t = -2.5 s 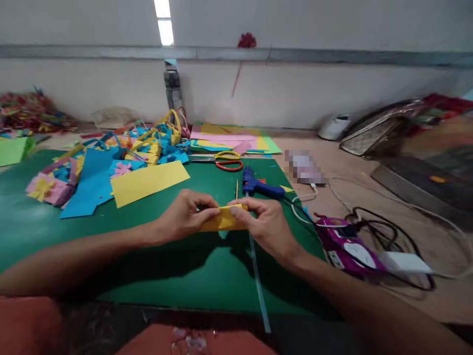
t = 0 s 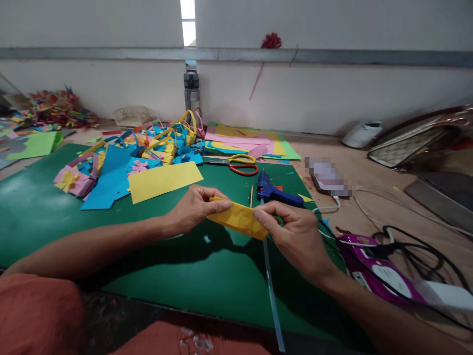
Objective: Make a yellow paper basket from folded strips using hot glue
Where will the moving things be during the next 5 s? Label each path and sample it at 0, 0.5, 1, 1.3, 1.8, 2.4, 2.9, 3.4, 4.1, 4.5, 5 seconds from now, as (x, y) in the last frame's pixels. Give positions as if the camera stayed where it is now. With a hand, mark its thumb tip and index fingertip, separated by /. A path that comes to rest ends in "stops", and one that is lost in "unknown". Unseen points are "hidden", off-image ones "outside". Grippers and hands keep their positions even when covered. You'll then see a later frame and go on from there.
folded yellow paper pouch with flap: (238, 219) (236, 234) (228, 232) (228, 235) (231, 239) (237, 247) (248, 238) (237, 241) (230, 217) (231, 229) (243, 212)
left hand: (232, 204)/(229, 209) (241, 222)/(237, 228) (233, 219)/(226, 222) (233, 220)/(224, 224) (233, 223)/(226, 228) (238, 230)/(230, 235) (229, 219)/(223, 221) (238, 229)/(228, 231) (230, 205)/(220, 207) (234, 204)/(226, 215) (233, 219)/(229, 187)
right hand: (255, 209)/(252, 220) (241, 220)/(241, 231) (250, 219)/(253, 231) (249, 219)/(255, 232) (249, 221)/(262, 234) (242, 229)/(248, 239) (252, 225)/(259, 231) (245, 226)/(251, 237) (261, 200)/(258, 191) (253, 218)/(241, 214) (260, 198)/(262, 205)

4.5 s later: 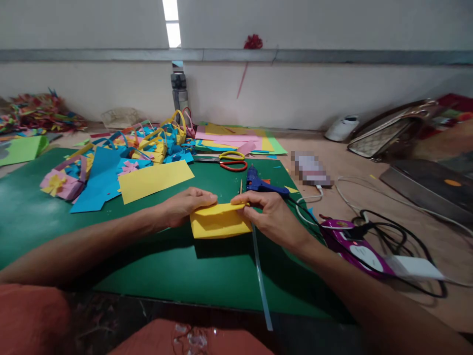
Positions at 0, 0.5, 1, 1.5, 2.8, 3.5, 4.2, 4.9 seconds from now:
folded yellow paper pouch with flap: (221, 221) (232, 204) (235, 200) (219, 173) (220, 184) (229, 203) (223, 200) (221, 197)
left hand: (222, 196)/(216, 208) (222, 211)/(219, 182) (223, 217)/(218, 207) (209, 186)/(202, 186) (205, 192)/(202, 194) (208, 210)/(212, 213) (207, 208)/(206, 210) (206, 201)/(206, 203)
right hand: (241, 209)/(230, 206) (246, 189)/(249, 197) (252, 185)/(252, 191) (268, 173)/(267, 174) (257, 193)/(254, 196) (235, 216)/(224, 208) (237, 220)/(224, 209) (241, 205)/(244, 175)

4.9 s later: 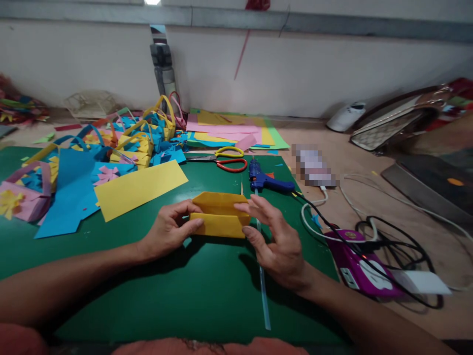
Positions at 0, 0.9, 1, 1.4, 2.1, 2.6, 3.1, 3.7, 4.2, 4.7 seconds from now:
folded yellow paper pouch with flap: (220, 216) (215, 209) (216, 211) (205, 191) (209, 176) stops
long yellow paper sheet: (141, 189) (141, 189) (141, 189) (141, 189) (149, 185) (167, 207) (187, 231) (191, 237) (193, 238) (193, 252)
left hand: (203, 219)/(202, 219) (199, 208)/(192, 209) (200, 208)/(193, 209) (191, 190)/(190, 190) (160, 175)/(161, 159) (168, 202)/(178, 200) (199, 257)/(197, 263) (175, 253)/(172, 262) (163, 249)/(155, 261) unknown
right hand: (244, 226)/(250, 194) (251, 217)/(249, 201) (250, 216)/(248, 200) (243, 219)/(239, 200) (212, 198)/(197, 182) (246, 209)/(234, 184) (222, 252)/(219, 255) (222, 250)/(219, 260) (226, 243)/(227, 257) (225, 248)/(223, 252)

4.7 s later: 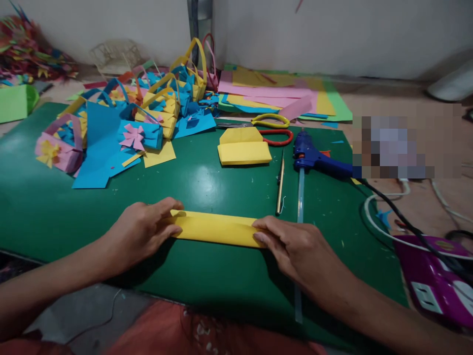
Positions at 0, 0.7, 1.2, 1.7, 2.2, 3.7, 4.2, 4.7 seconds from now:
long yellow paper sheet: (219, 229) (221, 235) (243, 234) (263, 226) (248, 221) (231, 223) stops
thin gold pen: (281, 183) (281, 183) (281, 183) (290, 162) stops
right hand: (258, 231)/(254, 235) (261, 239)/(262, 249) (281, 211)/(280, 214) (300, 190)/(290, 192) (257, 238)/(255, 220) (260, 213)/(266, 229) stops

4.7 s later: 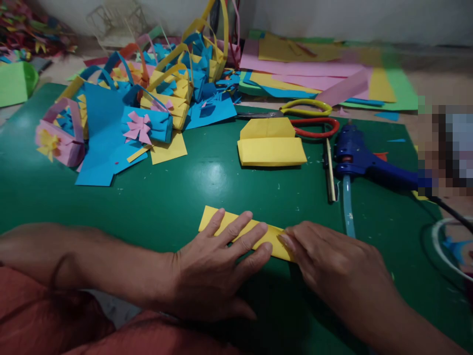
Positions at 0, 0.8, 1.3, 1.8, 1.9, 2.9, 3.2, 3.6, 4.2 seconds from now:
long yellow paper sheet: (250, 235) (250, 235) (245, 238) (257, 245) stops
right hand: (289, 231)/(295, 251) (287, 231)/(291, 251) (287, 239)/(290, 254) (314, 257)/(316, 260) (315, 259)/(320, 262) (325, 259)/(334, 271) (336, 258)/(341, 274) (340, 260)/(339, 270) (343, 262)/(331, 260)

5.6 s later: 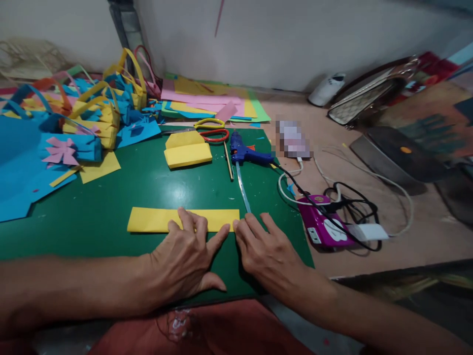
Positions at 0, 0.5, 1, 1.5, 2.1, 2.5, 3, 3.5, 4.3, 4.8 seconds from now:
long yellow paper sheet: (185, 220) (191, 220) (189, 221) (188, 220) (190, 212) (190, 212) (193, 212) (192, 212) (186, 208) (189, 212)
left hand: (224, 288)/(226, 223) (168, 273)/(166, 228) (143, 254)/(138, 228) (188, 257)/(191, 214) (186, 281)/(206, 218) (180, 277)/(203, 219) (155, 263)/(174, 218) (143, 249)/(155, 216) (185, 244)/(197, 211) (186, 248)/(207, 213)
right hand: (247, 240)/(237, 232) (247, 239)/(241, 238) (256, 240)/(240, 226) (243, 230)/(237, 226) (203, 272)/(200, 218) (212, 275)/(201, 218) (227, 268)/(224, 223) (232, 251)/(235, 222) (219, 226)/(216, 207) (227, 163)/(228, 157)

